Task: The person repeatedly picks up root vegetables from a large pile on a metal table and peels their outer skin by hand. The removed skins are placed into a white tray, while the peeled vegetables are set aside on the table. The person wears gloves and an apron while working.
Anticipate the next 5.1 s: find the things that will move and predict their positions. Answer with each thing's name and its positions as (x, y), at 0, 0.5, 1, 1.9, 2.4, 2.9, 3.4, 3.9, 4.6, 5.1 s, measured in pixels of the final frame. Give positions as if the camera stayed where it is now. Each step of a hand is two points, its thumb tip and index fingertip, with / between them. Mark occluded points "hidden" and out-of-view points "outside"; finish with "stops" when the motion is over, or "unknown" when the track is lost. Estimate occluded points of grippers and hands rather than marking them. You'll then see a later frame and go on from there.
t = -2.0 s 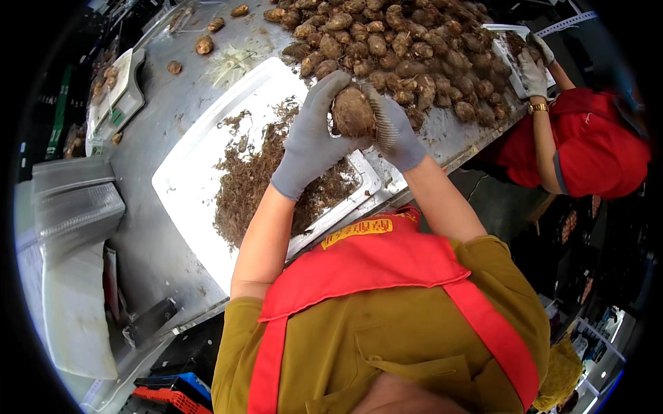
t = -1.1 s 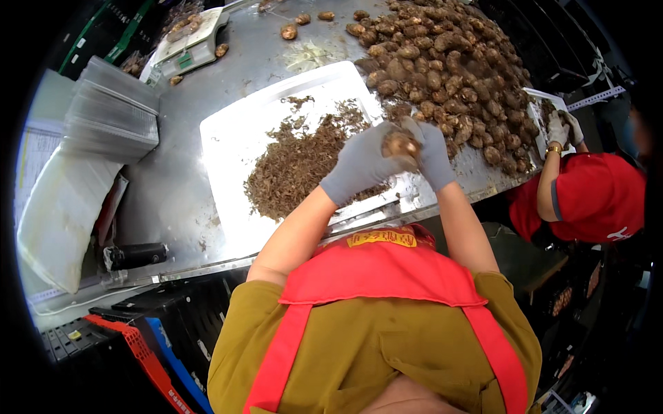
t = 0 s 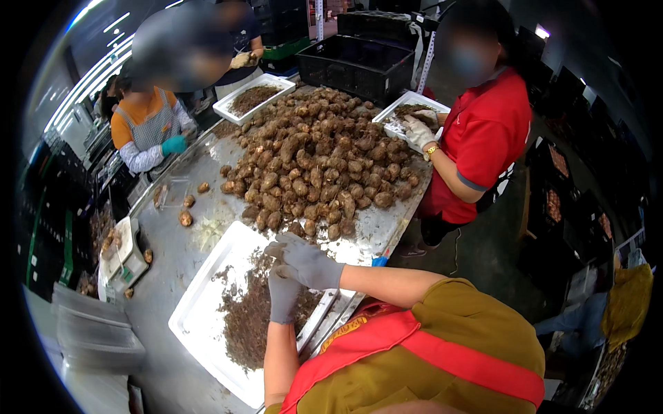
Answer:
oval brown taro root: hidden hidden hidden (278, 229) (284, 237) (311, 242) (300, 240) (308, 242) (290, 237) (290, 239)
left hand: (299, 266)/(294, 255) (291, 262)/(279, 252) (290, 255)/(277, 242) (296, 234)/(267, 216) (308, 244)/(279, 224) (321, 250)/(300, 228) (316, 249)/(299, 222) (314, 247)/(294, 225) (306, 248)/(273, 225) (309, 247)/(277, 226)
right hand: (277, 271)/(269, 253) (263, 249)/(263, 242) (260, 261)/(254, 250) (296, 233)/(299, 223) (303, 204)/(296, 207) (276, 209)/(277, 212) (306, 238)/(288, 231) (291, 205)/(283, 213) (293, 216)/(296, 215) (294, 214)/(289, 220)

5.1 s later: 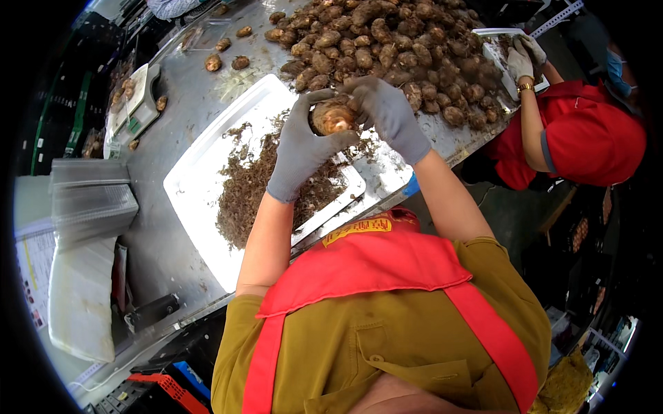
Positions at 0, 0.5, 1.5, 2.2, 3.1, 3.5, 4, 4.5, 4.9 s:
oval brown taro root: (334, 117) (330, 116) (294, 146) (275, 160) (270, 163) (283, 159) (264, 157) (268, 146) (197, 86)
left hand: (355, 136)/(322, 94) (349, 143)/(309, 75) (307, 183)/(264, 116) (284, 198)/(247, 146) (261, 167)/(263, 151) (245, 163)/(272, 144) (228, 161)/(259, 138) (230, 150)/(264, 133) (189, 90)/(204, 88)
right hand: (353, 89)/(341, 93) (357, 86)/(368, 102) (303, 98)/(312, 101) (269, 163)/(286, 155) (262, 165)/(254, 152) (268, 141)/(278, 138) (259, 170)/(250, 142) (298, 116)/(303, 137) (313, 156)/(317, 159)

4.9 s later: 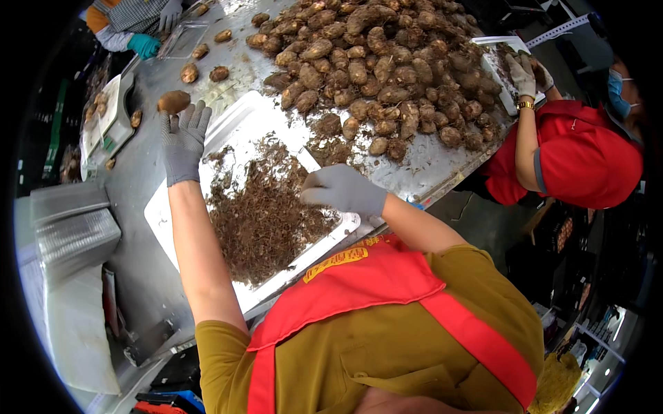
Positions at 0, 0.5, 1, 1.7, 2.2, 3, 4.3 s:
oval brown taro root: (173, 101) (192, 95) stops
large elongated brown taro root: hidden hidden (421, 116) (391, 125) (314, 177) (253, 195) (207, 212)
left hand: (164, 112)/(180, 106) (241, 187)/(257, 185) (287, 247)/(280, 244) (281, 244)/(276, 241) (284, 243)/(265, 237) (275, 205)/(252, 191) (208, 239)/(198, 210)
right hand: (306, 195)/(308, 193) (374, 83)/(375, 80) (408, 125)/(418, 120) (409, 140)/(395, 123) (349, 180)/(317, 168) (239, 187)/(242, 181) (247, 223)/(237, 219)

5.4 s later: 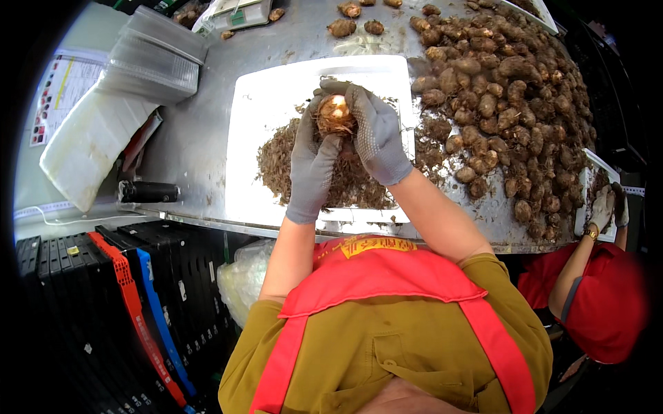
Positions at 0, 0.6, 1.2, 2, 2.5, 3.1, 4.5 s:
large elongated brown taro root: (336, 116) (345, 127) (332, 135) (326, 142) (327, 145) stops
left hand: (337, 132)/(319, 105) (331, 142)/(318, 111) (306, 139)/(325, 112) (355, 166)/(294, 103) (343, 168)/(301, 105) (291, 139)/(327, 125) (303, 137)/(336, 131)
right hand: (358, 87)/(328, 86) (368, 100)/(360, 115) (347, 114)/(363, 117) (333, 134)/(326, 110) (333, 108)/(331, 106) (332, 103)/(329, 101) (367, 92)/(364, 106)

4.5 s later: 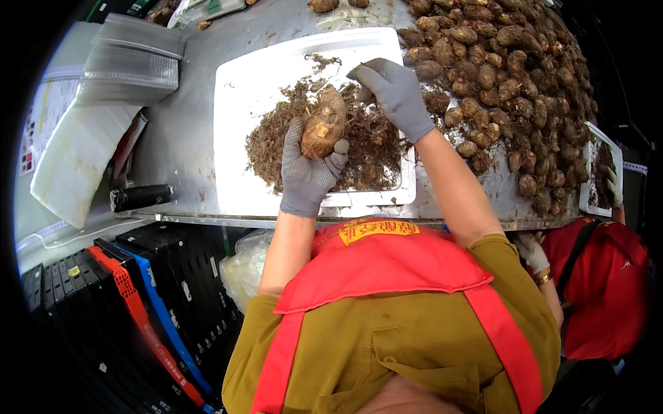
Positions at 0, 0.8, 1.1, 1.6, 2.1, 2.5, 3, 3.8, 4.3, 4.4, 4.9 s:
large elongated brown taro root: (323, 124) (326, 96) (331, 104) (329, 102) (315, 72) (333, 0) (375, 9) stops
hairy taro root with pinkish tip: hidden hidden hidden hidden hidden hidden hidden (454, 119) (368, 111) (364, 113) (341, 123)
left hand: (290, 120)/(326, 111) (316, 89)/(345, 78) (317, 89)/(346, 81) (331, 94)/(356, 81) (315, 60)/(342, 50) outside/(328, 0) (385, 56)/(387, 55) (438, 136)/(421, 118) (381, 130)/(354, 96) (375, 134)/(350, 101) (344, 143)/(320, 101)
right hand: (357, 67)/(354, 82) (404, 111)/(392, 117) (396, 115)/(388, 127) (400, 78)/(395, 70) (422, 102)/(419, 105) (493, 130)/(500, 131) (493, 129)/(507, 129) (483, 132)/(471, 111) (375, 96)/(366, 96) (370, 90)/(364, 88) (358, 109)/(350, 96)

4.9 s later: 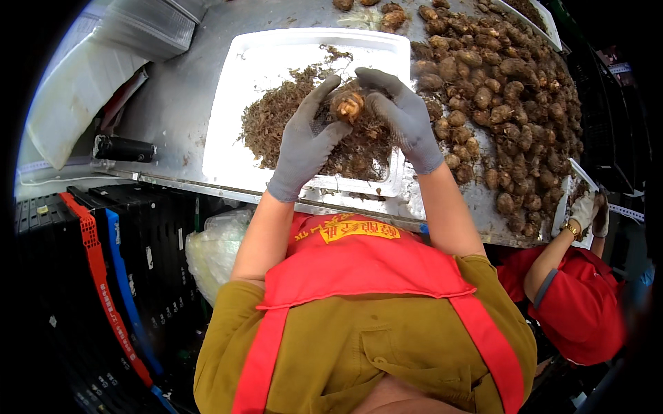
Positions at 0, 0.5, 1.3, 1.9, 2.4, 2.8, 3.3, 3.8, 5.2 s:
hairy taro root with pinkish tip: (348, 106) (345, 118) (341, 108) (339, 126) (336, 112) (341, 117) (336, 124) (339, 117) (357, 119)
left hand: (346, 125)/(332, 83) (340, 133)/(338, 101) (360, 124)/(328, 88) (362, 142)/(324, 82) (352, 142)/(319, 71) (357, 151)/(324, 71) (347, 149)/(329, 74) (351, 145)/(342, 76) (349, 129)/(347, 104)
right hand: (368, 95)/(361, 83) (350, 85)/(350, 94) (347, 89)/(349, 94) (338, 113)/(332, 111) (349, 110)/(342, 107) (347, 80)/(348, 85) (337, 114)/(347, 112) (350, 113)/(343, 94) (371, 95)/(348, 103)

